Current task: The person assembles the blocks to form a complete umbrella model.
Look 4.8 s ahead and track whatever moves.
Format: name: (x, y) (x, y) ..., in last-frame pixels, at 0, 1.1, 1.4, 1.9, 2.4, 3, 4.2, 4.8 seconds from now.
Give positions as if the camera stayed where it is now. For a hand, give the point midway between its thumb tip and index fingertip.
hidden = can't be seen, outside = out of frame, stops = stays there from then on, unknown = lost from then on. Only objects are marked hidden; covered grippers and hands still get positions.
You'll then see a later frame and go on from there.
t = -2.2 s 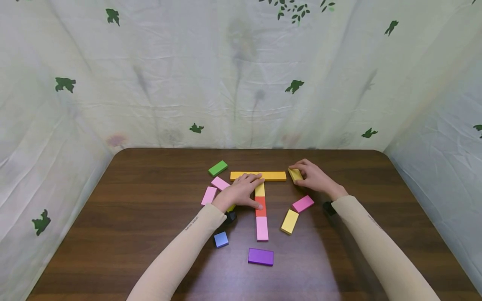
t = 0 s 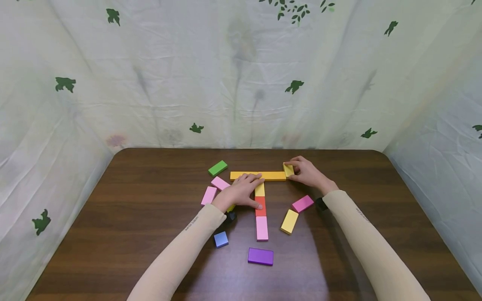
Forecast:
dark pink block: (303, 203) (303, 203) (303, 203) (303, 203) (302, 201) (299, 194) (291, 168) (289, 162)
right hand: (280, 170) (289, 190) (290, 198) (291, 203) (290, 202) (288, 195) (282, 167) (279, 161)

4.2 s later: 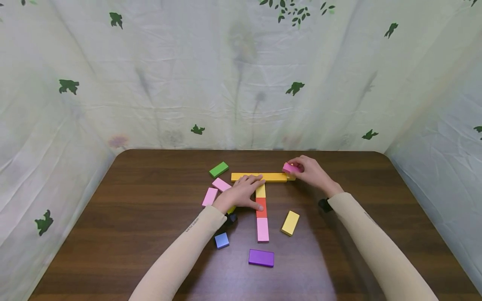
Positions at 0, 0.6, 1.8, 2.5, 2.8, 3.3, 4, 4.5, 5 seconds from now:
dark pink block: (291, 169) (290, 163) (284, 155) stops
right hand: (282, 169) (280, 162) (276, 155) (275, 157) (275, 158) (277, 157) (278, 159) (279, 160) (282, 164)

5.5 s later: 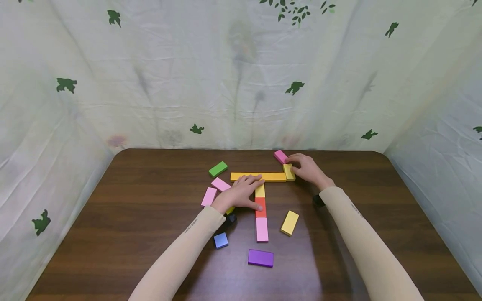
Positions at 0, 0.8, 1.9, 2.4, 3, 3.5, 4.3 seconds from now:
pale yellow block: (290, 222) (290, 222) (289, 223) (285, 218) (284, 211) (284, 197) (279, 174)
right hand: (282, 164) (279, 188) (282, 220) (278, 218) (277, 211) (277, 197) (273, 175)

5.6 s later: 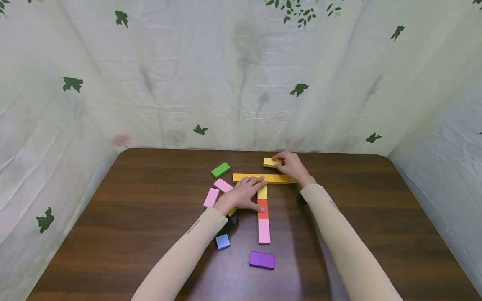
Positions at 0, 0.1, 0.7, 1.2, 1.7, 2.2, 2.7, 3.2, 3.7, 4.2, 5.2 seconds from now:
pale yellow block: (272, 162) (271, 163) (270, 164) (271, 165) (267, 158) (267, 157) (268, 153) stops
right hand: (267, 163) (266, 163) (267, 163) (272, 167) (269, 163) (271, 162) (269, 160) (270, 158) (273, 158) (273, 157) (279, 161)

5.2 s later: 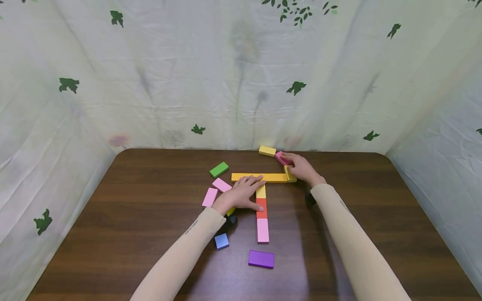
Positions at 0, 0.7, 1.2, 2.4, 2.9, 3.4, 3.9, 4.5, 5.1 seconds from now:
green block: (218, 169) (218, 169) (218, 169) (222, 168) (225, 165) (225, 165) (227, 162) (234, 158) (241, 155)
right hand: (277, 160) (275, 162) (270, 168) (257, 187) (257, 187) stops

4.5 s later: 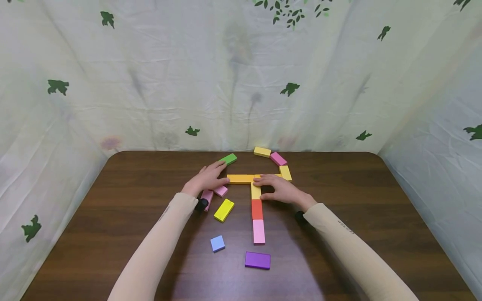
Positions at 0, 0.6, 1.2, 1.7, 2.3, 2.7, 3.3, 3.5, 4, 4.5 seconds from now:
green block: (229, 159) (236, 157) (238, 155) (242, 152) hidden hidden (245, 150) stops
left hand: (221, 172) (228, 166) (233, 165) (238, 164) unknown

